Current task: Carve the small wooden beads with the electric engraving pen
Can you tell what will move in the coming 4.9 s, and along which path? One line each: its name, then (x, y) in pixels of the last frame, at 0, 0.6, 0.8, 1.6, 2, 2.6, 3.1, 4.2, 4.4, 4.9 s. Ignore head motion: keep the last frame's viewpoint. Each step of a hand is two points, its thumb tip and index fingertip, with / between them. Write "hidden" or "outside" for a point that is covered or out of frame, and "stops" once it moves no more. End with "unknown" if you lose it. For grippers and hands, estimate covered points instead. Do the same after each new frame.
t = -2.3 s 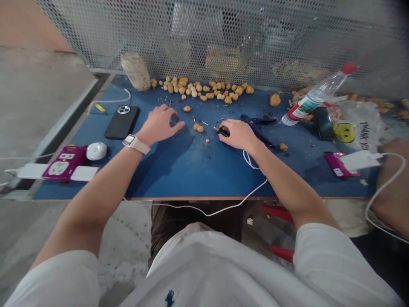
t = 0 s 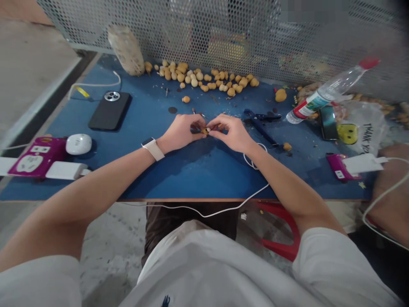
left hand: (203, 136)/(202, 130) (206, 137)/(204, 126) (205, 135)/(204, 127) (211, 137)/(204, 134) (206, 140)/(204, 137) (203, 138)/(203, 137) (200, 131)/(197, 135) (209, 125)/(200, 129) (209, 125)/(199, 129) (212, 127)/(199, 133)
right hand: (204, 131)/(205, 129) (198, 132)/(206, 133) (200, 130)/(206, 132) (203, 130)/(206, 130) (204, 133)/(205, 134) (195, 130)/(206, 132) (190, 132)/(197, 134) (197, 132)/(203, 127) (198, 133)/(203, 127) (204, 132)/(206, 131)

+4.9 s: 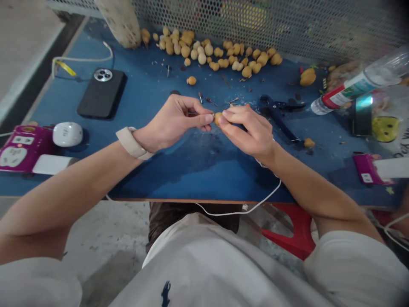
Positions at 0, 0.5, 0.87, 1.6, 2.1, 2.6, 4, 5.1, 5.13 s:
small yellow gourd-shaped wooden bead: (219, 119) (220, 120) (217, 124) (215, 128) (225, 117) (223, 118) (210, 126) stops
left hand: (224, 119)/(206, 124) (227, 124)/(206, 125) (228, 126)/(201, 130) (226, 143)/(204, 136) (226, 127)/(208, 123) (220, 125)/(208, 119) (208, 130)/(206, 129) (210, 128)/(207, 129) (211, 128)/(208, 129)
right hand: (212, 123)/(213, 122) (208, 129)/(213, 121) (207, 131)/(214, 123) (217, 131)/(212, 127) (221, 125)/(213, 110) (221, 129)/(219, 111) (207, 128)/(215, 128) (215, 125)/(213, 124) (213, 127)/(211, 128)

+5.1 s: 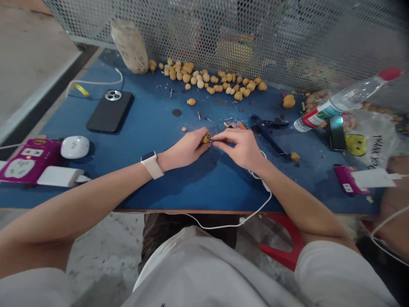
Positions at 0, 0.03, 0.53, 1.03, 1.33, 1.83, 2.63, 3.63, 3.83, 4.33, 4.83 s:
thin metal craft blade: hidden hidden hidden (220, 100) (228, 97) (214, 140) (216, 142) stops
right hand: (213, 140)/(211, 139) (211, 142)/(209, 142) (221, 108)/(224, 103) (221, 107)/(224, 103) (228, 108)/(225, 104) (209, 141)/(222, 148) (208, 142)/(216, 150) (209, 144)/(217, 151) (209, 143)/(218, 150) (209, 143)/(218, 150) (210, 143)/(214, 149)

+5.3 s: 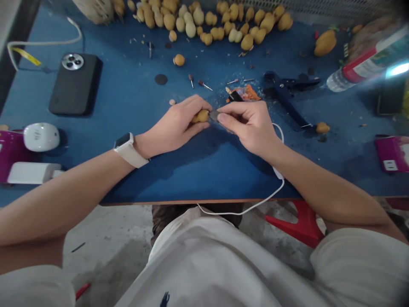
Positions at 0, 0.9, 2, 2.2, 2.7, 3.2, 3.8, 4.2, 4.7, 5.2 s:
left hand: (205, 122)/(210, 117) (210, 118)/(218, 106) (211, 118)/(212, 111) (212, 121)/(212, 114) (208, 116)/(214, 113) (209, 114)/(208, 117) (209, 115)/(206, 117) (209, 115)/(205, 120) (212, 112)/(200, 115) (215, 110)/(201, 114)
right hand: (207, 115)/(214, 122) (210, 111)/(216, 116) (206, 115)/(216, 118) (208, 118)/(219, 124) (202, 114)/(217, 125) (203, 110)/(216, 124) (202, 117)/(216, 125) (202, 113)/(217, 128) (201, 110)/(219, 126) (204, 103)/(220, 126)

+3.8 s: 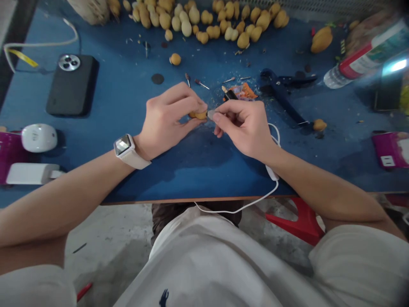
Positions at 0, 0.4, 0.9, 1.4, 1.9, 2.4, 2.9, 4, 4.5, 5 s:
small yellow gourd-shaped wooden bead: (199, 114) (201, 114) (199, 114) (200, 113) (199, 111) (204, 107) (204, 108) (206, 108) (202, 109) (206, 111)
right hand: (198, 115)/(213, 124) (198, 111)/(213, 126) (196, 108)/(215, 124) (199, 101)/(217, 124) (194, 106)/(215, 126) (200, 105)/(218, 118) (198, 103)/(218, 121) (201, 99)/(217, 121) (202, 100)/(221, 122) (199, 103)/(217, 124)

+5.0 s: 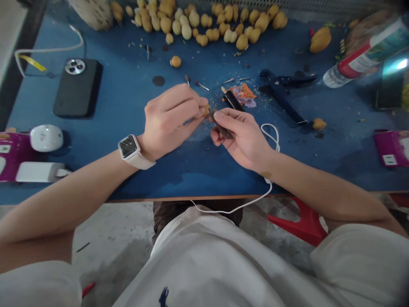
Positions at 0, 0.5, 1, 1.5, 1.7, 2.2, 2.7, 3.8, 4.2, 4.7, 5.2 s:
small yellow gourd-shaped wooden bead: (205, 111) (200, 108) (203, 114) (202, 113) (198, 112) (200, 114) (199, 114) (202, 120) stops
left hand: (207, 112)/(198, 121) (208, 112)/(199, 111) (205, 128)/(206, 116) (206, 126)/(208, 113) (204, 126)/(206, 110) (210, 126)/(205, 114) (206, 126)/(205, 114) (209, 127)/(205, 123) (208, 130)/(207, 125) (205, 135)/(206, 124) (208, 130)/(208, 122)
right hand: (198, 103)/(216, 123) (199, 100)/(219, 120) (193, 111)/(220, 120) (196, 122)/(219, 123) (199, 119)/(220, 123) (202, 117)/(215, 126) (205, 114)/(210, 123) (210, 117)/(211, 131) (203, 119)/(213, 129) (203, 120)/(209, 131) (202, 120)/(211, 127)

